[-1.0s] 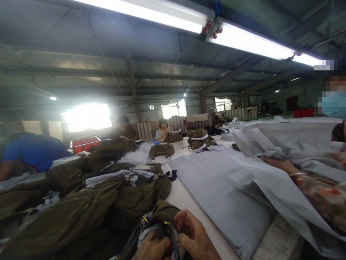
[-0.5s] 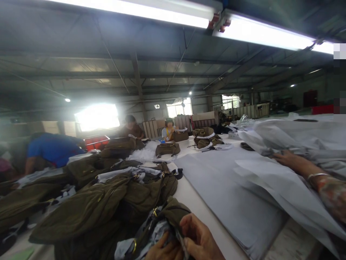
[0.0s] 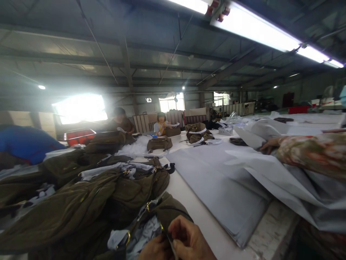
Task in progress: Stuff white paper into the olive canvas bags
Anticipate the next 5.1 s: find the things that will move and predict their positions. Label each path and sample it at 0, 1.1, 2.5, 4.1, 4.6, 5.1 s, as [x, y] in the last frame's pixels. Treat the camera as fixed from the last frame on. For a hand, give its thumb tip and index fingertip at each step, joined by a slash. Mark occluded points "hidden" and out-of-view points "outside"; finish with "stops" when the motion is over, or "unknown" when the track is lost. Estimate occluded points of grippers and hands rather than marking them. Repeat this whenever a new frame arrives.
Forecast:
olive canvas bag: [154, 230] outside outside outside outside outside
crumpled white paper stuffing: [146, 234] [142, 255] outside outside outside outside
left hand: [176, 257]/[172, 259] outside unknown
right hand: [177, 247]/[171, 237] outside outside outside outside outside

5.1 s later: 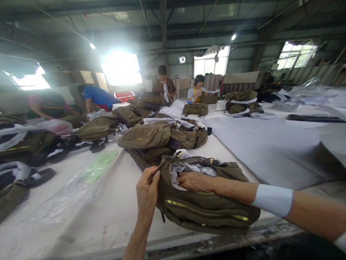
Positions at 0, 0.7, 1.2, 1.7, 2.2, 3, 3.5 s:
olive canvas bag: [208, 196] [205, 191] [196, 172] [195, 174] [194, 176] [192, 193] [193, 193]
crumpled white paper stuffing: [189, 173] [202, 171] [193, 174] [186, 176] [179, 178] [198, 169] [195, 166]
left hand: [161, 172]/[163, 171] [170, 161]/[171, 157] [173, 164]/[175, 166] unknown
right hand: [182, 192]/[183, 196] [182, 189]/[176, 180] unknown

